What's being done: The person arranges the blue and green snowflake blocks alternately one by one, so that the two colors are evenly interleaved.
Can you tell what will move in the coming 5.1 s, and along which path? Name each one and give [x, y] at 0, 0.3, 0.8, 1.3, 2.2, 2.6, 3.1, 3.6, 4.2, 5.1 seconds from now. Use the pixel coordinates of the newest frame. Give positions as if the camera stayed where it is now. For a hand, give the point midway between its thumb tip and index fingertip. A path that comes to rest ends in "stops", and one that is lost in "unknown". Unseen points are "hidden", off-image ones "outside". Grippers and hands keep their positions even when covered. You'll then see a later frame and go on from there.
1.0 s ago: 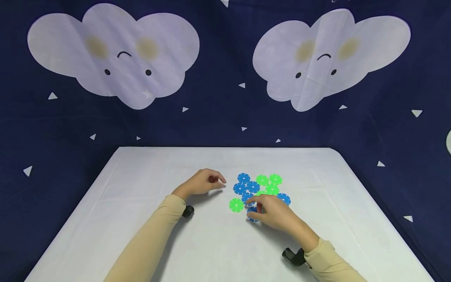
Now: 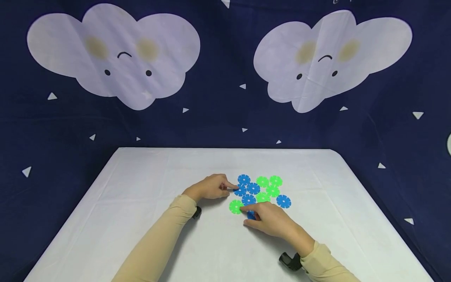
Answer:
blue snowflake block: [240, 190] [236, 190] [228, 191] [228, 191] [225, 191] [222, 190] [217, 188] stops
green snowflake block: [236, 207] [236, 207] [236, 207] [237, 208] [236, 208] [236, 208] [234, 208] [233, 208] [231, 208] [227, 214]
left hand: [234, 192] [231, 192] [224, 191] [230, 192] [228, 192] [224, 191] [220, 190] stops
right hand: [243, 217] [242, 216] [242, 215] [241, 211] [239, 209] [238, 210] [237, 209] [235, 208] [234, 209] [229, 215]

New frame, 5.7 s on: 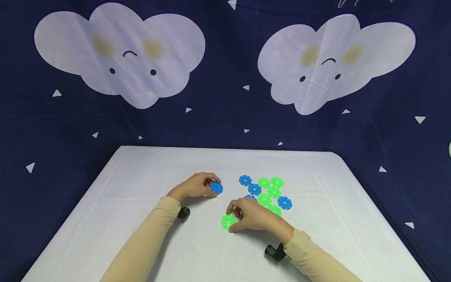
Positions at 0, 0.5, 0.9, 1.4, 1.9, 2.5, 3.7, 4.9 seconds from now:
blue snowflake block: [216, 188] [216, 189] [216, 188] [212, 185] [167, 167] [151, 174] [154, 176] [155, 176]
green snowflake block: [228, 222] [228, 222] [228, 221] [230, 221] [229, 221] [229, 222] [186, 176] [171, 176]
left hand: [219, 190] [219, 190] [219, 190] [215, 187] [171, 168] [154, 175] [155, 177] [157, 177]
right hand: [230, 224] [229, 225] [229, 224] [229, 227] [228, 227] [229, 226] [183, 179] [172, 177]

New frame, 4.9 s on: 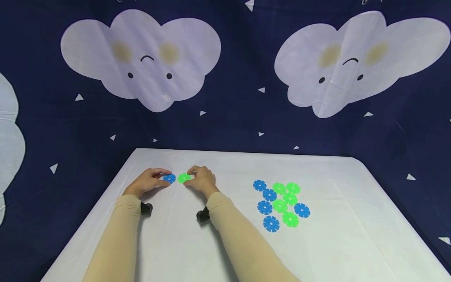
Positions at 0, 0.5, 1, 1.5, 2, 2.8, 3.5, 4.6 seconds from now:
left hand: [171, 179] [172, 179] [172, 179] [171, 179] [171, 179] [186, 175] [186, 180] [185, 180]
right hand: [186, 179] [185, 179] [184, 180] [184, 180] [185, 179] [219, 172] [252, 183] [259, 186]

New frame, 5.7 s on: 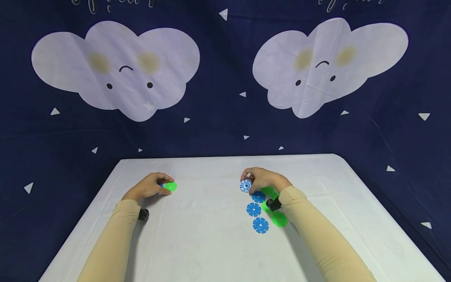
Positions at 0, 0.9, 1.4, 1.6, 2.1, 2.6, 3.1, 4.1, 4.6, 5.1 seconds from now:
blue snowflake block: [246, 186] [244, 185] [230, 185] [224, 183] [202, 183] [189, 186] [185, 185] stops
right hand: [247, 189] [243, 189] [229, 187] [223, 185] [200, 184] [187, 188] [183, 187] stops

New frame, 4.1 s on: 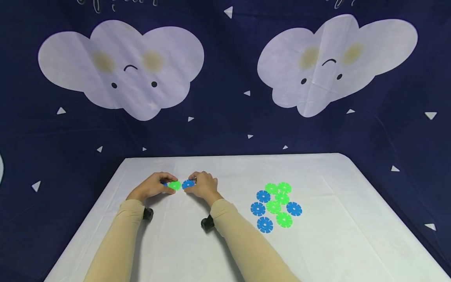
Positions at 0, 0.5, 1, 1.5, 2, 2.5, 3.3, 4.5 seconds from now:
left hand: [176, 187] [177, 187] [177, 187] [177, 187] [180, 186] [187, 184] stops
right hand: [187, 185] [185, 185] [186, 185] [186, 185] [205, 180] [244, 174] [273, 187] [274, 188]

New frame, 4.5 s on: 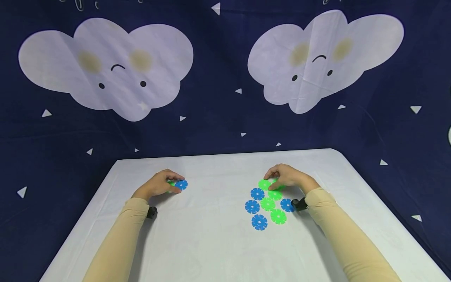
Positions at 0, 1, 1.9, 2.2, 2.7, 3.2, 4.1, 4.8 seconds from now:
green snowflake block: [265, 185] [264, 184] [263, 183] [263, 183] [259, 179] [239, 174] [203, 183] [194, 183]
right hand: [268, 186] [266, 185] [264, 186] [263, 186] [258, 181] [238, 176] [202, 184] [193, 185]

